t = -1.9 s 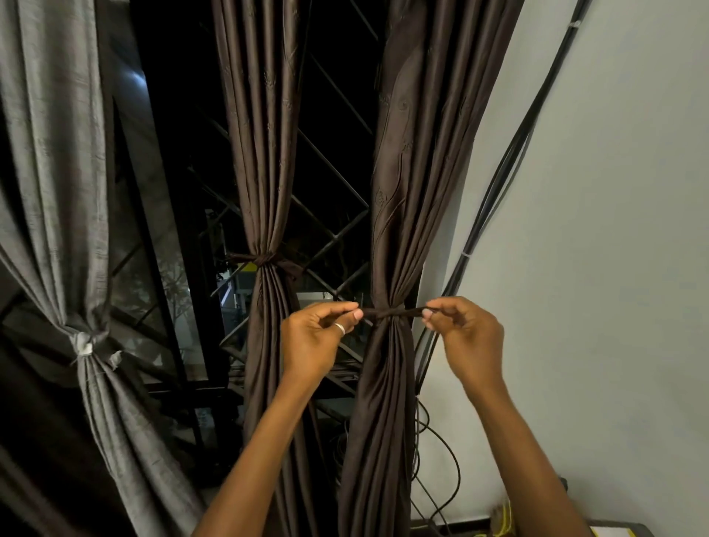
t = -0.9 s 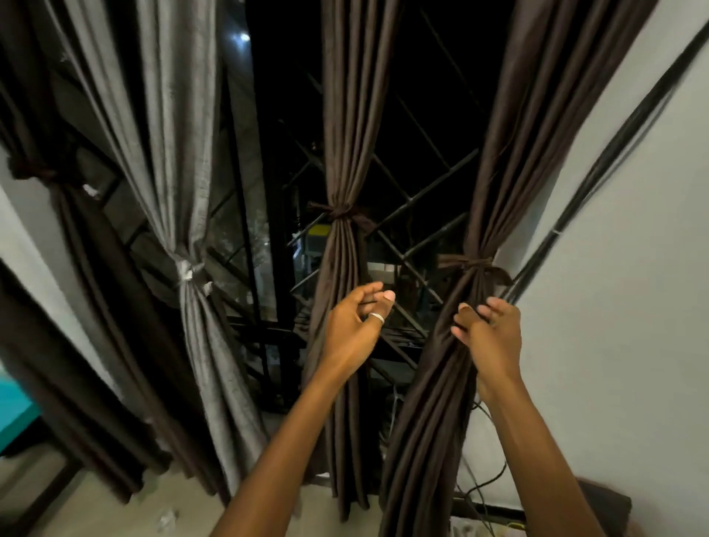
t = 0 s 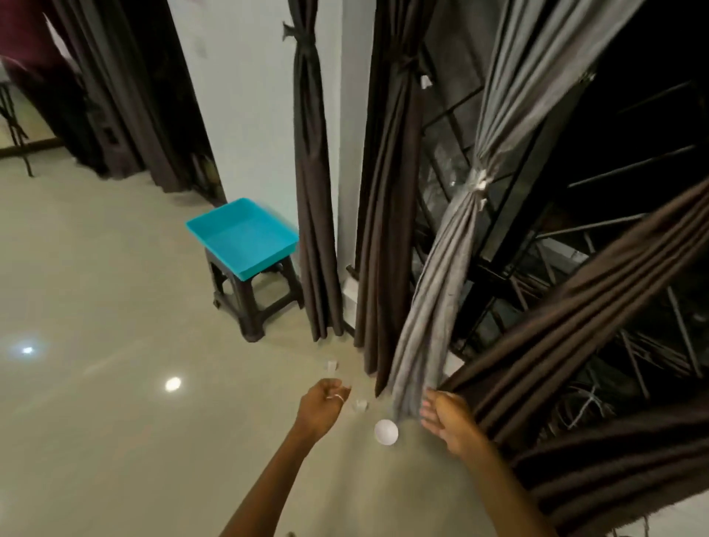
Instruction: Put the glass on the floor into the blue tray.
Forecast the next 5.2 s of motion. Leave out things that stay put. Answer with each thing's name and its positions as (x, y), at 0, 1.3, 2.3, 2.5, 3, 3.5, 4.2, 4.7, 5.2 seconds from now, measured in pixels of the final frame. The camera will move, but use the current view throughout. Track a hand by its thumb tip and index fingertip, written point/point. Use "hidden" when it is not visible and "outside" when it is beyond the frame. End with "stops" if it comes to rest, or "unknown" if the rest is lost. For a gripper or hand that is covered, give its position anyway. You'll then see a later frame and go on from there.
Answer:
clear patterned glass: (331, 367) (331, 367) (331, 367) (331, 367) (331, 367) (333, 367) (319, 341) (295, 274) (259, 236)
left hand: (346, 389)/(344, 391) (286, 311)/(291, 311) (288, 321)/(295, 324) (301, 344)/(301, 345) (316, 356)/(320, 353) (321, 368)/(334, 354) (310, 341)/(319, 328) (284, 275)/(294, 262) (252, 232)/(258, 224)
right hand: (423, 394)/(421, 397) (321, 307)/(323, 313) (313, 327)/(317, 334) (317, 343)/(322, 348) (329, 366)/(336, 366) (329, 371)/(340, 363) (311, 343)/(330, 335) (286, 276)/(302, 269) (249, 234)/(262, 228)

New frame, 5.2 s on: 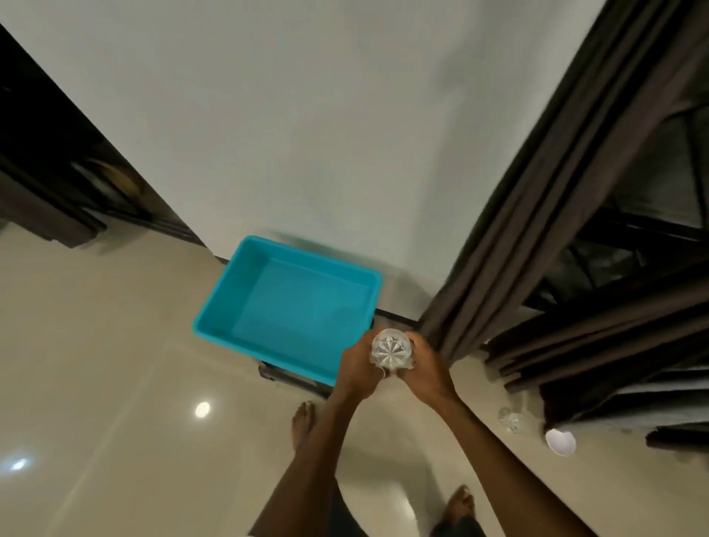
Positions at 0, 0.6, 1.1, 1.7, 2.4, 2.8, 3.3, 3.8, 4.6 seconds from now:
clear patterned glass: (391, 349) (273, 288) (258, 255) (268, 263) (273, 266) stops
left hand: (395, 360)/(383, 332) (266, 306)/(262, 279) (250, 270)/(248, 247) (257, 271)/(261, 258) (267, 272)/(266, 262) (268, 276)/(260, 278) (332, 325)/(325, 321) (498, 423)/(486, 409) (582, 423)/(576, 423)
right hand: (390, 367)/(397, 338) (270, 304)/(286, 280) (267, 264)/(268, 251) (272, 271)/(268, 262) (274, 276)/(274, 265) (280, 282)/(297, 271) (350, 333)/(366, 318) (516, 440)/(523, 427) (627, 445)/(625, 436)

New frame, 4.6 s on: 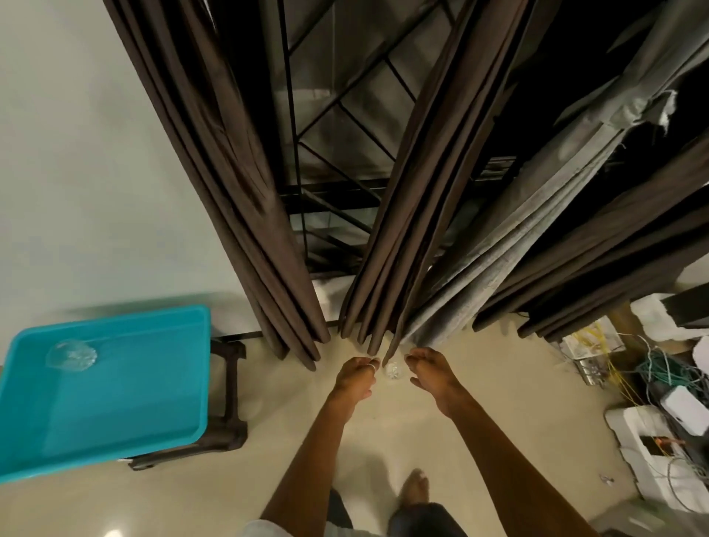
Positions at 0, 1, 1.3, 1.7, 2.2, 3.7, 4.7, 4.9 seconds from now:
clear patterned glass: (393, 370) (393, 370) (393, 370) (393, 370) (394, 376) (364, 416) (157, 399) (144, 377)
left hand: (377, 362)/(377, 364) (414, 376)/(411, 371) (401, 378)/(400, 372) (392, 378)/(382, 371) (393, 382)/(389, 375) (362, 465)/(368, 429) (129, 423)/(138, 407) (116, 402)/(125, 384)
right hand: (408, 363)/(406, 356) (439, 371)/(443, 368) (420, 375)/(417, 371) (404, 374)/(404, 367) (402, 382)/(396, 375) (392, 437)/(370, 412) (164, 406)/(157, 397) (153, 383)/(145, 376)

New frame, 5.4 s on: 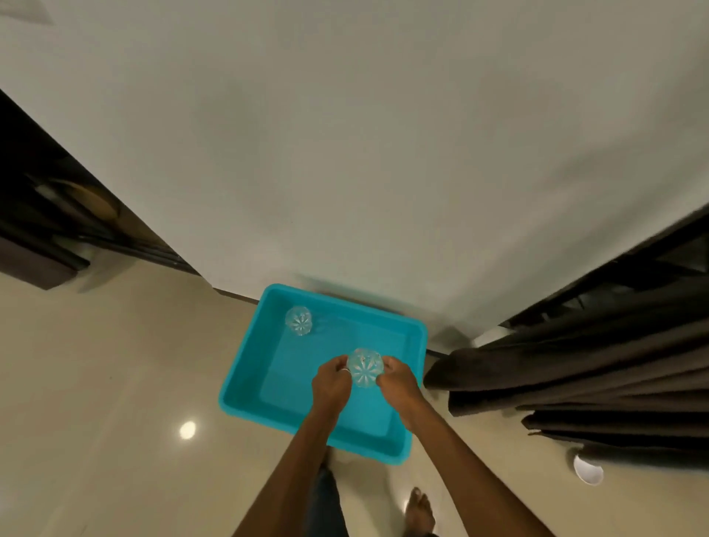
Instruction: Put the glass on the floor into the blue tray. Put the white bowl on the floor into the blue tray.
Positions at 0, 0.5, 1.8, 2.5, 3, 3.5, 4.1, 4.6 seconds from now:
clear patterned glass: (364, 367) (336, 331) (344, 333) stops
left hand: (351, 376)/(360, 367) (320, 334)/(332, 327) (334, 340)/(333, 332) (491, 443)/(485, 427) outside outside outside outside
right hand: (378, 378)/(371, 368) (341, 340)/(337, 331) (349, 344)/(363, 330) (507, 462)/(509, 439) outside outside outside outside

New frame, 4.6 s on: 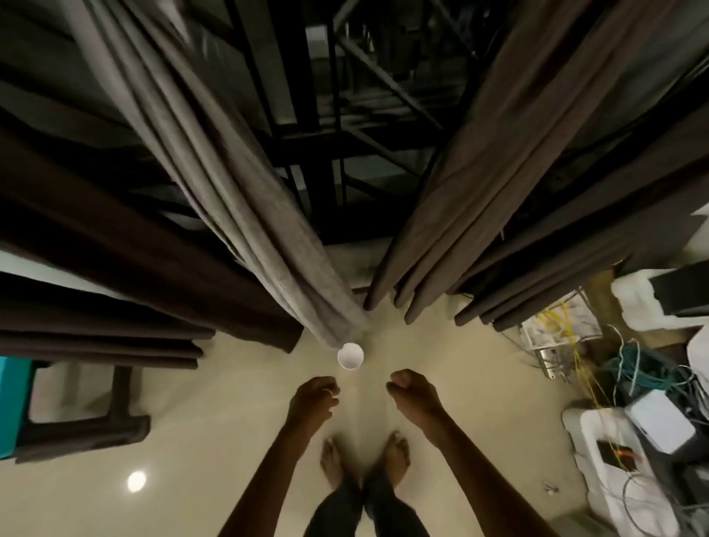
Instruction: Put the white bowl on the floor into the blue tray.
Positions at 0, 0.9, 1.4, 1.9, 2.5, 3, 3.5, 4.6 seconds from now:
small white bowl: (350, 357) (350, 357) (353, 361) (359, 352) (331, 383) (265, 378) (220, 396) outside
left hand: (331, 394)/(340, 384) (342, 359)/(336, 355) (343, 366)/(343, 358) (341, 358)/(343, 350) (307, 395)/(306, 379) (233, 396)/(236, 378) (190, 430)/(190, 416) outside
right hand: (389, 386)/(383, 385) (365, 356)/(370, 350) (365, 365)/(361, 361) (380, 354)/(373, 347) (360, 382)/(350, 373) (303, 377)/(297, 365) (259, 386)/(254, 370) outside

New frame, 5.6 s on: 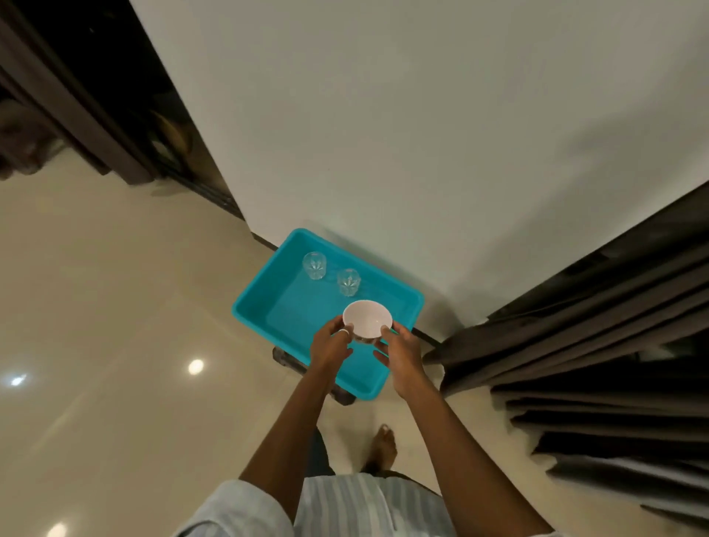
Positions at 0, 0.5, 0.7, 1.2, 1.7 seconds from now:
small white bowl: (367, 320) (369, 302) (371, 304) (376, 304) (379, 302)
left hand: (347, 328)/(349, 319) (350, 302)/(355, 294) (351, 304)/(356, 297) (358, 303)/(364, 299) (365, 310)/(369, 297)
right hand: (382, 328)/(386, 320) (379, 308)/(383, 314) (379, 309)/(379, 315) (382, 315)/(385, 316) (382, 314)/(385, 312)

